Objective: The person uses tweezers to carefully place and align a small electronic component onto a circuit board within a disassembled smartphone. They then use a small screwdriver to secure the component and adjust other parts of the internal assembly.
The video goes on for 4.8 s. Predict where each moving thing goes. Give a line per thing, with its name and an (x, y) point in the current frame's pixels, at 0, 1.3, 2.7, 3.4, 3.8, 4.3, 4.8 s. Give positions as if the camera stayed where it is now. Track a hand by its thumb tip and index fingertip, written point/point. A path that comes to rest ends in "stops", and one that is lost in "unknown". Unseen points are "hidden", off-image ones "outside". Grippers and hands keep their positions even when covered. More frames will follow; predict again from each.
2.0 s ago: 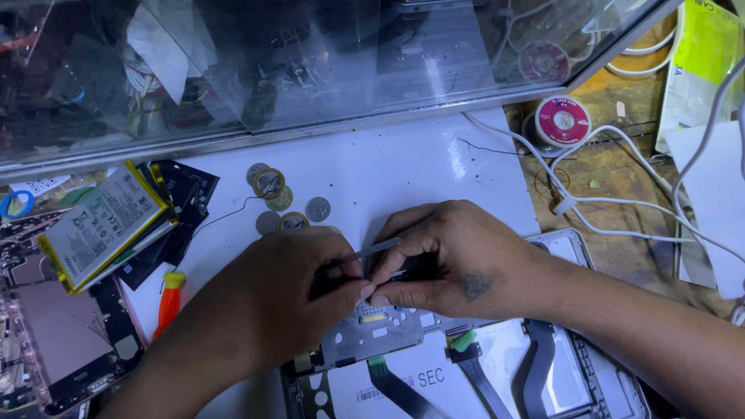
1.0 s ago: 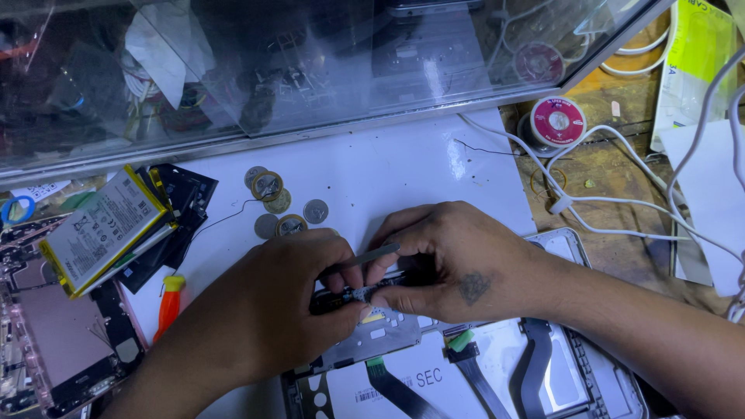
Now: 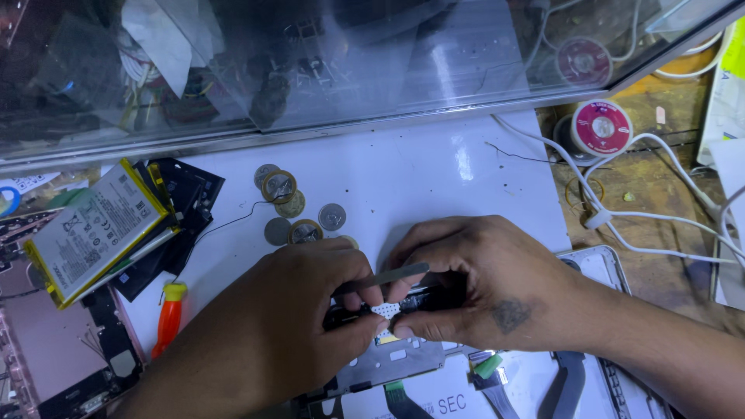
metal tweezers: (363, 284) (358, 283) (366, 296) (347, 321) (351, 333) (357, 350) hidden
small perforated metal component: (385, 312) (385, 326) (391, 331) (393, 331) (393, 331) (378, 305) (374, 296)
left hand: (379, 325)/(353, 311) (374, 339)/(351, 318) (381, 368)/(373, 303) (351, 347)/(332, 322) (344, 329)/(332, 304) (337, 360)/(336, 338) (339, 355)/(349, 330)
right hand: (407, 338)/(396, 302) (408, 364)/(393, 312) (420, 363)/(400, 304) (430, 365)/(399, 300) (429, 352)/(398, 295) (427, 345)/(399, 282) (423, 349)/(401, 291)

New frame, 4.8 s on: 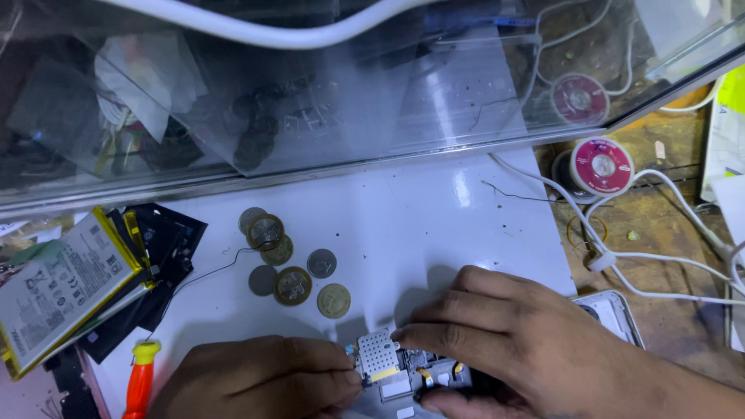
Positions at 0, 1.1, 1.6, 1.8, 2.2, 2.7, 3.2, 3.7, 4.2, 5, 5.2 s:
metal tweezers: hidden hidden hidden hidden hidden (361, 412) (365, 413) outside (351, 414) (334, 393) (339, 368)
small perforated metal component: (377, 354) (388, 378) stops
left hand: (339, 413)/(350, 387) outside/(358, 403) outside/(371, 394) outside/(362, 399) outside/(363, 404) (364, 418)/(370, 382) outside/(366, 398) outside/(362, 406) outside/(379, 416) (317, 403)/(329, 350) (333, 393)/(332, 353)
right hand: (430, 412)/(405, 346) (437, 411)/(422, 361) (429, 413)/(397, 363) (429, 418)/(400, 374) (426, 413)/(406, 384) (425, 412)/(402, 383) (429, 408)/(410, 382) (435, 415)/(409, 393) (428, 416)/(416, 382) outside/(395, 394) outside/(394, 392)

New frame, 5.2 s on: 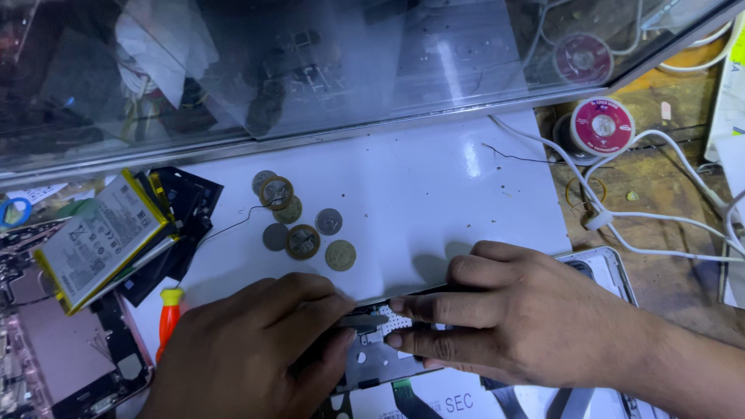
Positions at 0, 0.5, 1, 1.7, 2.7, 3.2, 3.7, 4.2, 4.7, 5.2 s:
metal tweezers: (347, 322) (343, 321) (340, 320) (344, 326) (360, 350) (362, 338) (361, 340) (360, 340) (357, 350) (360, 353)
left hand: (342, 345)/(340, 308) (347, 345)/(339, 324) (344, 346)/(337, 330) (361, 351)/(330, 331) (341, 372)/(356, 332) (363, 364)/(352, 331) (367, 358)/(352, 333) (367, 358)/(357, 333) (362, 365)/(357, 335) (359, 371)/(356, 338)
right hand: (438, 373)/(398, 342) (448, 363)/(380, 338) (445, 361)/(383, 336) (457, 363)/(443, 354) (431, 381)/(416, 334) (430, 380)/(414, 332) (429, 377)/(408, 326) (430, 376)/(406, 325) (428, 378)/(411, 337) (431, 377)/(412, 340)

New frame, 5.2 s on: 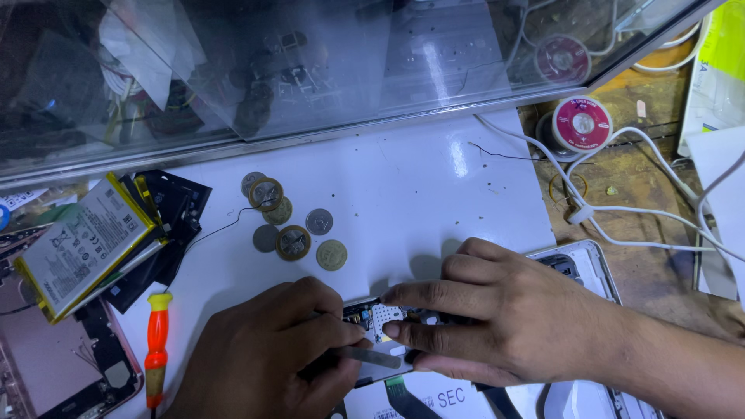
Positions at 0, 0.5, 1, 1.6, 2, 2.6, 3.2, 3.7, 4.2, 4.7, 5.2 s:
metal tweezers: (352, 353) (349, 352) (357, 374) (349, 375) (350, 363) (363, 364) (368, 338) (368, 345) (373, 330) (379, 341) (374, 363)
small perforated metal component: (387, 320) (380, 327) (384, 326) (385, 311) (388, 304) (391, 308) (391, 313) (397, 323) (397, 319) (400, 319) (392, 318)
left hand: (351, 371)/(347, 338) (351, 367)/(352, 336) (353, 393)/(365, 341) (360, 365)/(355, 348) (359, 352)/(359, 338) (358, 372)/(373, 328) (372, 378)/(376, 307) (376, 374)/(378, 319) (385, 359)/(377, 313) (379, 360)/(380, 323) (371, 378)/(382, 333)
right hand: (422, 373)/(402, 338) (418, 370)/(395, 327) (420, 373)/(414, 332) (418, 362)/(414, 323) (423, 355)/(413, 320) (428, 368)/(419, 330) (427, 376)/(404, 310) (428, 381)/(397, 302) (426, 387)/(405, 300) (425, 381)/(405, 303) (422, 375)/(399, 299)

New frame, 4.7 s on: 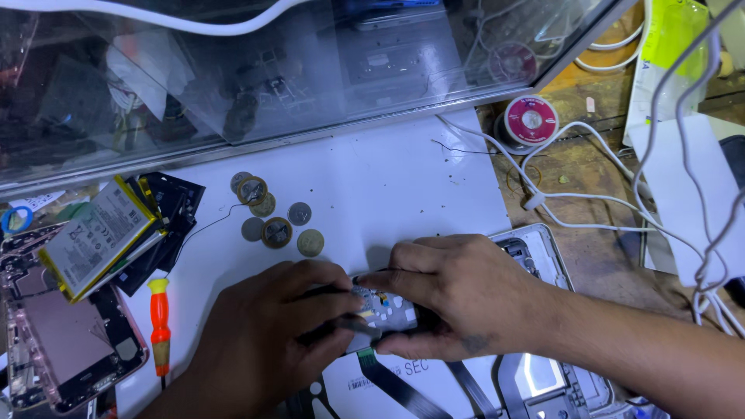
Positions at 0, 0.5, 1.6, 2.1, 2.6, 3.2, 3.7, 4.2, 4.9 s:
metal tweezers: (347, 322) (344, 343) (344, 366) (339, 351) (330, 343) (331, 343) (333, 353) stops
left hand: (347, 340)/(347, 306) (341, 357)/(350, 316) (327, 365)/(342, 325) (324, 362)/(346, 315) (341, 344)/(340, 308) (346, 335)/(342, 310) (345, 345)/(348, 318) (349, 338)/(345, 316) (343, 352)/(344, 323)

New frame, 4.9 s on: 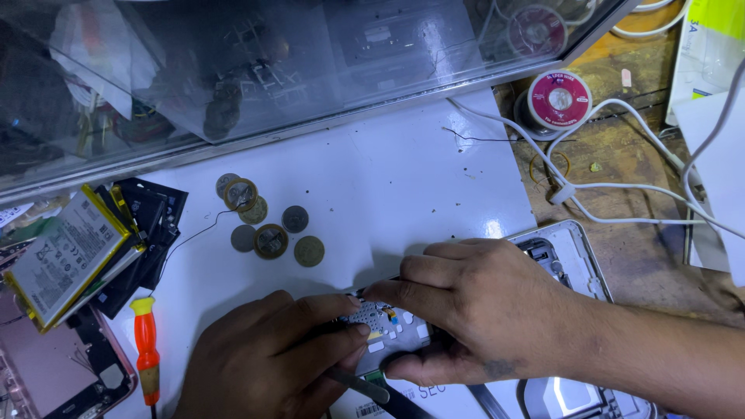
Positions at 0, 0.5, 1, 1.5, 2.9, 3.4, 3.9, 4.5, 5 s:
metal tweezers: (345, 377) (344, 379) (343, 379) (344, 379) (280, 225) (392, 190) (201, 299) (271, 398) (271, 398)
orange screwdriver with yellow cap: (148, 356) (148, 356) (148, 356) (148, 356) (148, 356) (148, 356) (153, 352) (157, 349) (430, 165)
left hand: (353, 371)/(353, 340) (352, 370)/(351, 341) (351, 370)/(353, 340) (352, 370)/(354, 341) (306, 240)/(295, 201) (389, 213)/(396, 172) (215, 302)/(202, 269) (165, 362)/(139, 365) (449, 189)/(436, 121)
right hand: (396, 378)/(377, 292) (396, 379)/(375, 292) (397, 378)/(376, 292) (396, 379)/(375, 294) (391, 360)/(370, 313) (393, 354)/(375, 308) (399, 360)/(380, 311) (386, 357)/(371, 307) (390, 355)/(368, 306)

